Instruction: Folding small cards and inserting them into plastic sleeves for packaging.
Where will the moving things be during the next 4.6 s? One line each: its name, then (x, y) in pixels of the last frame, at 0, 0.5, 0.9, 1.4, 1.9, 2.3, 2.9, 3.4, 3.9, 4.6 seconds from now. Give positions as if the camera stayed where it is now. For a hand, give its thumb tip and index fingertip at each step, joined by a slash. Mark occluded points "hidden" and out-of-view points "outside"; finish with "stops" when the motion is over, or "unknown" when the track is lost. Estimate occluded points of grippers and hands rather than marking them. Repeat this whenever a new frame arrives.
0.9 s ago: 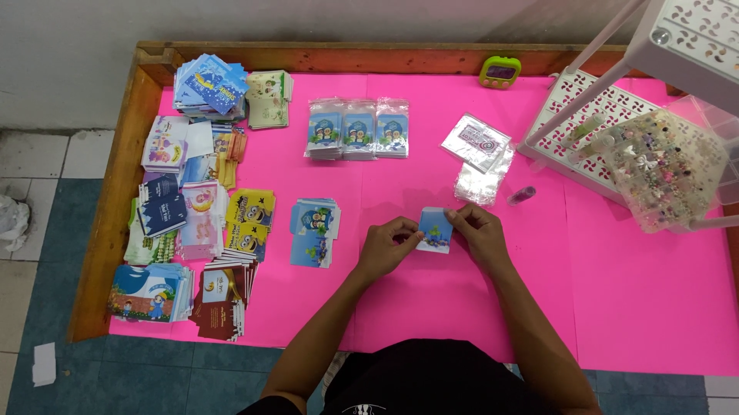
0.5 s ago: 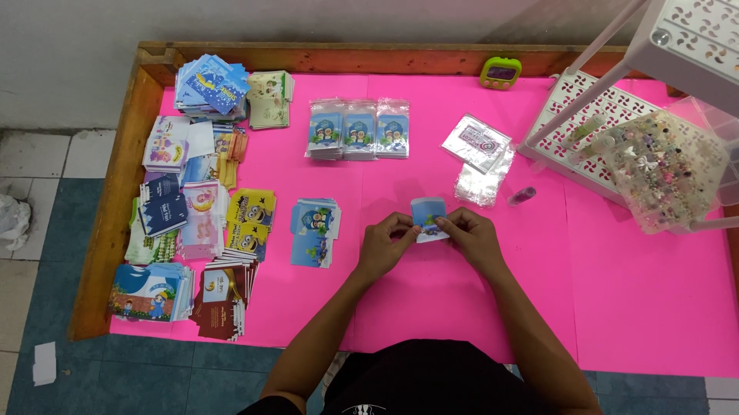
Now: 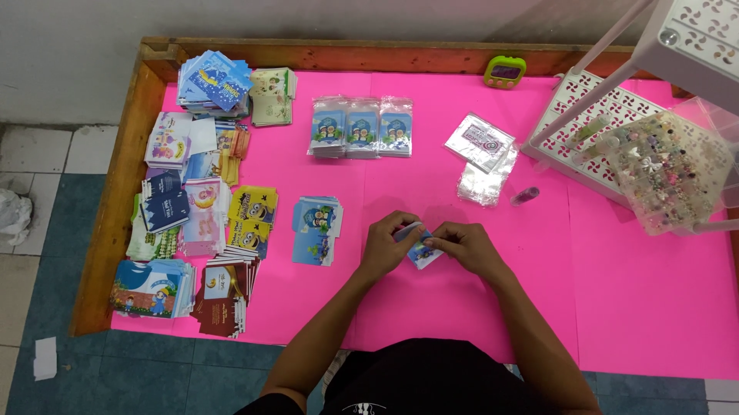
small blue cartoon card: (420, 247) (422, 237) (422, 237) (421, 236) (421, 235) (427, 242) (426, 254) (419, 252) (422, 230) (425, 252)
left hand: (423, 227)/(421, 223) (412, 219)/(412, 219) (412, 219)/(413, 221) (410, 215)/(412, 217) (407, 214)/(411, 216) (421, 221)/(419, 217) (424, 225)/(424, 226) (417, 224)/(418, 225) (413, 224)/(415, 227) (423, 231)/(422, 228)
right hand: (428, 244)/(429, 243) (432, 234)/(430, 228) (430, 240)/(430, 231) (433, 234)/(435, 236) (435, 232)/(436, 232) (431, 230)/(430, 228) (430, 232)/(428, 239) (429, 238)/(430, 246) (430, 219)/(421, 238) (429, 234)/(421, 241)

